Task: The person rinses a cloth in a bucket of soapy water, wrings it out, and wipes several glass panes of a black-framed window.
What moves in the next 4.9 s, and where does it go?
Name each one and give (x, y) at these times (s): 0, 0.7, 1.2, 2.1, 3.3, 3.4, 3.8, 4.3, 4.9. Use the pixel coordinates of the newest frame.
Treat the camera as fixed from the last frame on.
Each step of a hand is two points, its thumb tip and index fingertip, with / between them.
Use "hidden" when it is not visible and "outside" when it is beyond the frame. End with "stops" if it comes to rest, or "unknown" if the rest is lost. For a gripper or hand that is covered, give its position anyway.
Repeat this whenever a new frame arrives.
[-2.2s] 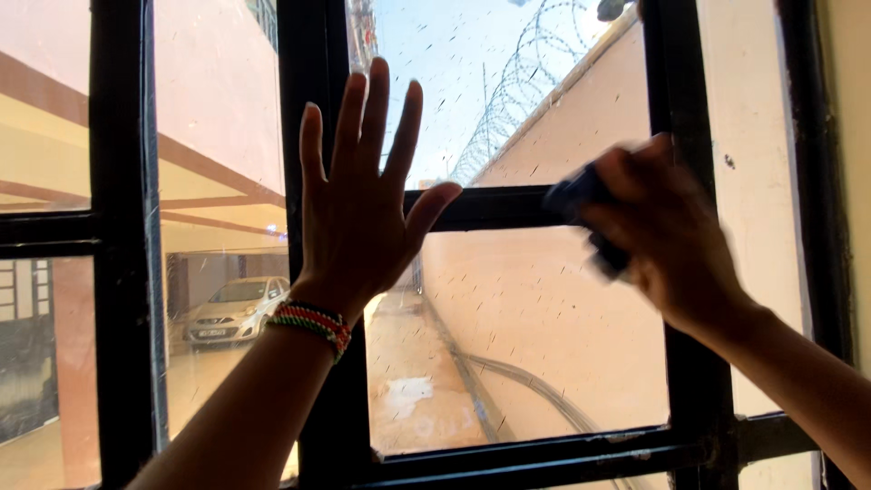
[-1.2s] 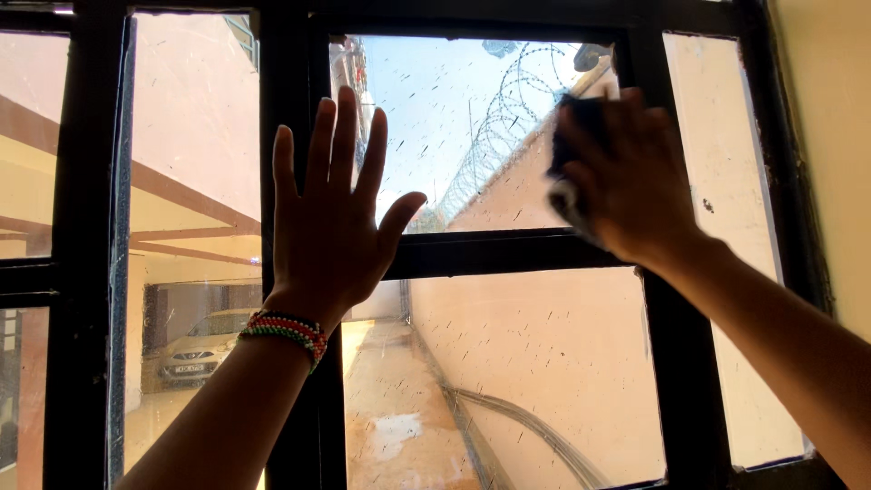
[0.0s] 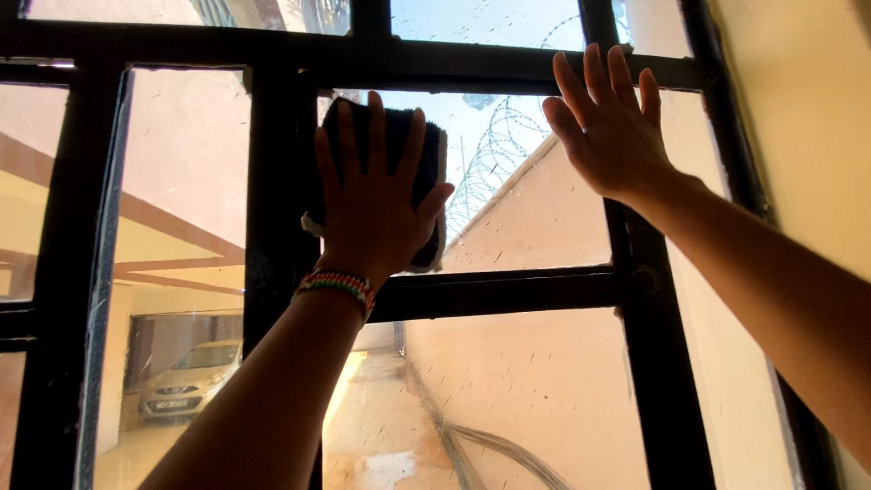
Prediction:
dark blue cleaning cloth: (382, 182) (450, 151) (365, 136) (492, 198) (447, 128) (412, 118) (326, 13) (398, 12) (392, 40)
left hand: (454, 185)/(422, 114) (508, 149)/(500, 95) (403, 112)/(355, 57) (542, 196)/(523, 136) (490, 112)/(439, 53) (438, 101)/(403, 44) outside outside (417, 43)/outside
right hand: (550, 115)/(563, 56) (529, 130)/(551, 68) (537, 132)/(562, 66) (568, 93)/(597, 49) (554, 95)/(585, 43) (551, 97)/(584, 41) (554, 100)/(592, 46) (555, 95)/(588, 47) outside

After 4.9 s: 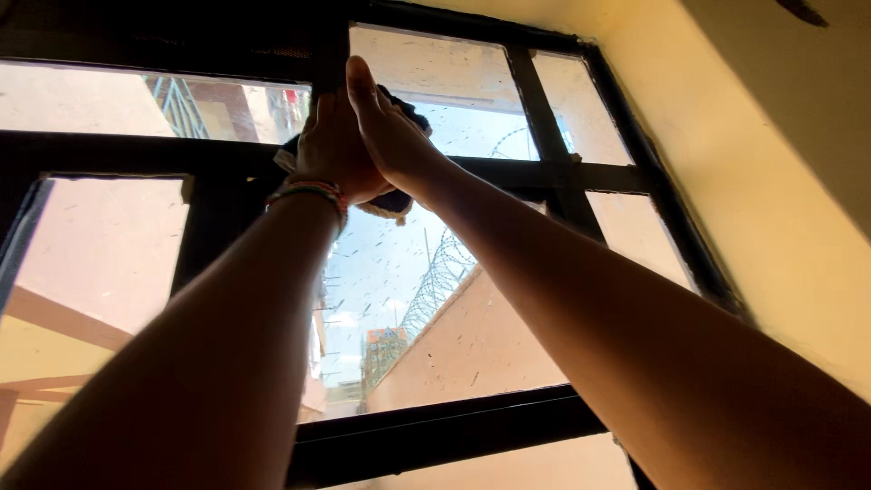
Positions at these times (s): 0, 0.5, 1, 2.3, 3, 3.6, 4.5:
dark blue cleaning cloth: (367, 147) (450, 112) (428, 88) (483, 47) (350, 24) (353, 74) (401, 76)
left hand: (392, 149)/(366, 111) (340, 125)/(303, 77) (324, 111)/(268, 78) (334, 87)/(272, 42) (337, 76)/(264, 33) (343, 85)/(276, 33) (349, 108)/(301, 49)
right hand: (358, 65)/(357, 66) (458, 156)/(434, 115) (395, 104)/(398, 64) (461, 66)/(465, 24) (337, 60)/(320, 34) (338, 101)/(307, 61) (399, 113)/(398, 110)

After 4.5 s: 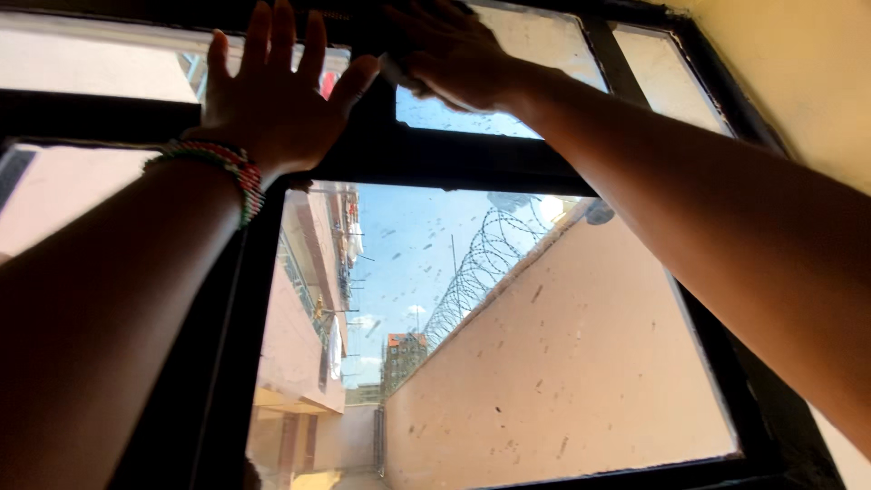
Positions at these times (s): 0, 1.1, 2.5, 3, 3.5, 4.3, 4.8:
dark blue cleaning cloth: (429, 48) (533, 33) (581, 44) (598, 25) (611, 20) (610, 21) (623, 29)
left hand: (366, 77)/(312, 7) (364, 75)/(308, 12) (502, 87)/outside (497, 90)/(448, 13) (503, 85)/(453, 22) (500, 78)/(449, 20) (497, 85)/(448, 18)
right hand: (425, 91)/(423, 88) (512, 67)/(498, 20) (577, 58)/(561, 19) (588, 24)/(580, 15) (579, 12)/(589, 1) (597, 27)/(593, 9) (617, 77)/(593, 55)

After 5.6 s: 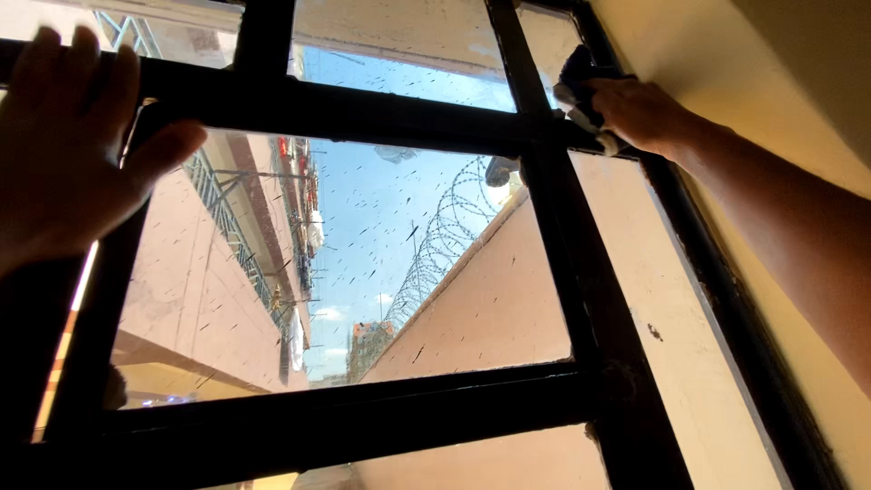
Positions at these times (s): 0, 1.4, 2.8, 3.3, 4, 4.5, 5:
dark blue cleaning cloth: (592, 98) (489, 178) (380, 143) (302, 135) (161, 158) (125, 82) (92, 72)
left hand: (194, 148)/(126, 48) (220, 205)/(161, 127) (240, 227)/(173, 150) outside outside outside outside
right hand: (599, 100)/(586, 93) (480, 187)/(461, 132) (333, 127)/(349, 89) (249, 122)/(246, 79) (75, 162)/(49, 104) (73, 85)/(39, 28) (76, 73)/(86, 56)

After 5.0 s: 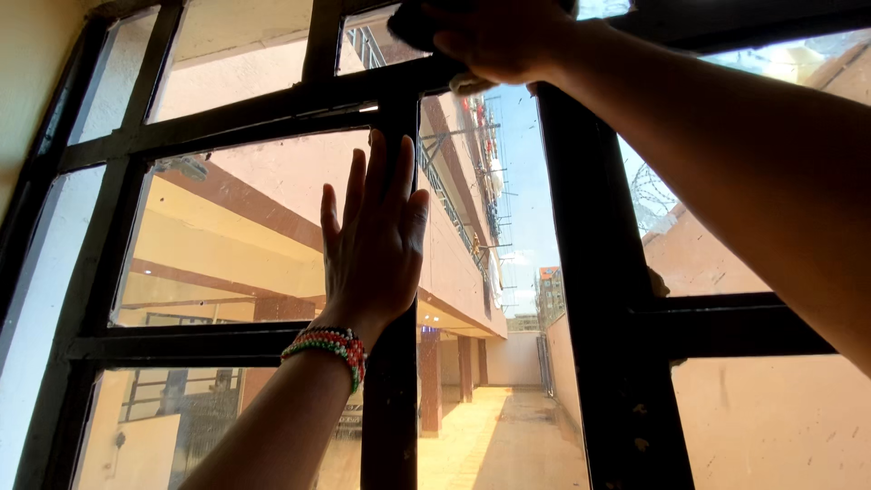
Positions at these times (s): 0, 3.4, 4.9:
left hand: (421, 198)/(405, 140) (421, 135)/(376, 110) (608, 220)/(537, 158)

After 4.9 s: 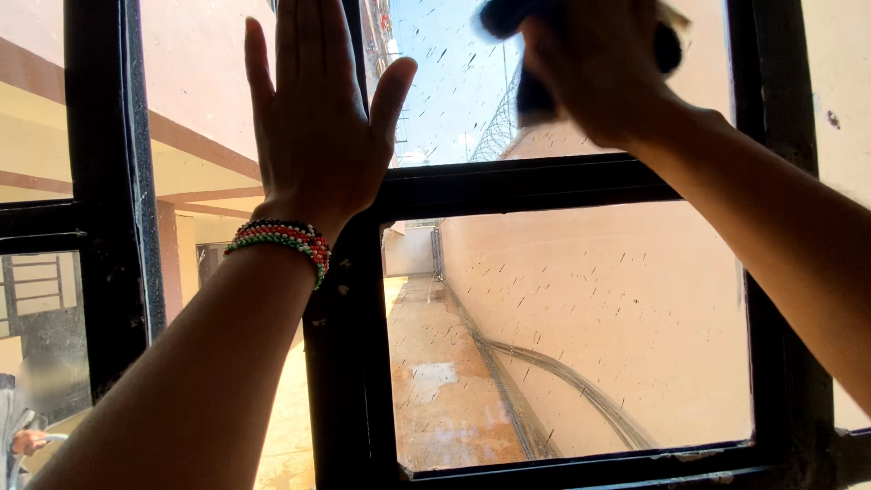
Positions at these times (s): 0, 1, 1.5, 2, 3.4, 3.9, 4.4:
dark blue cleaning cloth: hidden (478, 72) (464, 66) (681, 69) hidden (580, 80) (488, 48)
left hand: (407, 68)/outside (418, 73)/outside (414, 68)/outside (384, 70)/outside (405, 86)/outside stops

